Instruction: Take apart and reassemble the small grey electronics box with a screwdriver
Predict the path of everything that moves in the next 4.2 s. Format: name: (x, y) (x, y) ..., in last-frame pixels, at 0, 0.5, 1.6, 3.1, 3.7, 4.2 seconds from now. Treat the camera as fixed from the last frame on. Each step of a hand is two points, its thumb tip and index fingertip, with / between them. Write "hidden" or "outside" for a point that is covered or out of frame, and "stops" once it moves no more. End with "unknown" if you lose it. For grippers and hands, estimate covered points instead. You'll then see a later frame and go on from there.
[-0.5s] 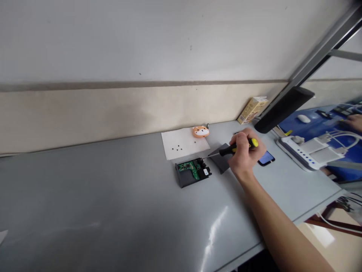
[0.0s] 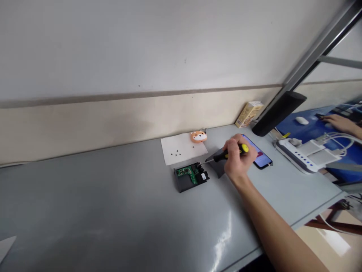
right hand: (231, 141)/(227, 154) (221, 141)/(221, 154) (233, 135)/(229, 148) (220, 140)/(223, 154) (218, 142)/(220, 155) (216, 142)/(220, 155)

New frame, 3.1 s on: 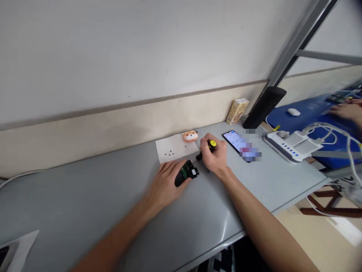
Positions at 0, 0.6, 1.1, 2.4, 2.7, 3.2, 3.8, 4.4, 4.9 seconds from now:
black and yellow screwdriver: (204, 152) (203, 153) (202, 153) (191, 148) (194, 148) (193, 150) (193, 145) (196, 149) (193, 149)
left hand: (188, 177)/(188, 162) (188, 178)/(187, 163) (187, 177)/(187, 169) stops
right hand: (202, 140)/(206, 151) (201, 141)/(204, 152) (199, 141)/(204, 152) (184, 134)/(185, 145) (190, 135)/(193, 143) (187, 139)/(193, 147) (198, 128)/(190, 144) (190, 133)/(195, 145) (195, 134)/(194, 141)

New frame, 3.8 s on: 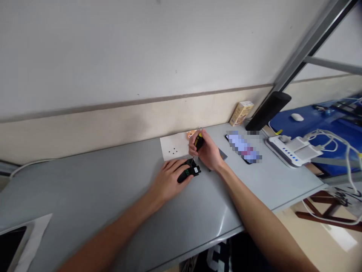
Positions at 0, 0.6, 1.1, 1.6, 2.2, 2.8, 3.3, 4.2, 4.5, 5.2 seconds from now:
right hand: (204, 129)/(194, 143) (196, 133)/(200, 144) (201, 134)/(198, 140) (205, 126)/(196, 136) (209, 125)/(200, 135) (205, 128)/(198, 138) (208, 127)/(203, 138) (204, 131)/(197, 138) (206, 134)/(207, 142) (200, 140)/(204, 142)

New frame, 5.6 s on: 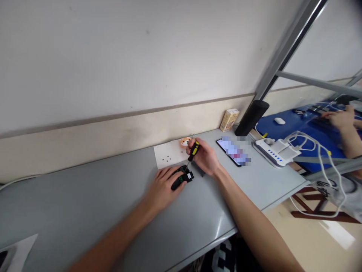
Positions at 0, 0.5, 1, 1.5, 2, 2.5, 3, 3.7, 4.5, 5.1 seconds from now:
right hand: (197, 137)/(193, 146) (199, 136)/(191, 148) (195, 139)/(196, 147) (195, 141)/(198, 149) (194, 145)/(196, 150) (193, 144)/(194, 148) (194, 143)/(193, 148) (194, 144)/(196, 150) (198, 137)/(189, 145) (201, 136)/(193, 142)

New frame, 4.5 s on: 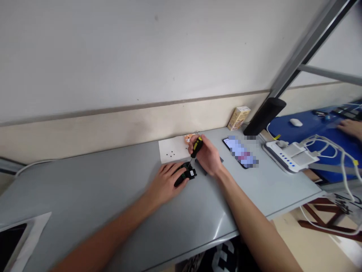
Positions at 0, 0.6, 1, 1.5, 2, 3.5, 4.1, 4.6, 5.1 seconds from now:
black and yellow screwdriver: (196, 150) (199, 148) (202, 149) (201, 150) (200, 151) (201, 141) (194, 147) (192, 149) (190, 152)
left hand: (187, 178)/(189, 170) (187, 178)/(188, 170) (187, 178)/(189, 170) (187, 178)/(188, 170) (187, 178)/(189, 171) (168, 164)/(172, 162) (174, 163)/(174, 162) (174, 166)/(175, 164) (165, 167)/(172, 164)
right hand: (205, 134)/(195, 142) (208, 133)/(199, 138) (202, 135)/(202, 144) (198, 139)/(202, 144) (198, 139)/(200, 145) (207, 134)/(203, 137) (205, 135)/(197, 142) (201, 136)/(195, 143) (195, 138)/(192, 146)

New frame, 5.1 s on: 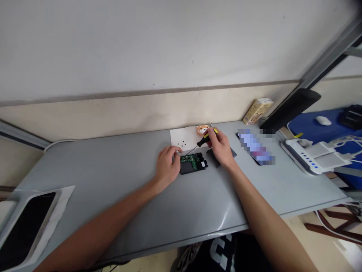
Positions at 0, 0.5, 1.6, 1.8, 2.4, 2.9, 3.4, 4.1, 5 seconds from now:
black and yellow screwdriver: (203, 141) (202, 142) (202, 142) (203, 141) (202, 142) (191, 144) (194, 141) (194, 142) (197, 141)
right hand: (210, 128)/(204, 136) (207, 129)/(203, 136) (208, 129)/(204, 137) (209, 128)/(204, 136) (207, 131)/(203, 137) (189, 137)/(189, 143) (193, 130)/(192, 136) (195, 133)/(194, 139) (212, 124)/(196, 125)

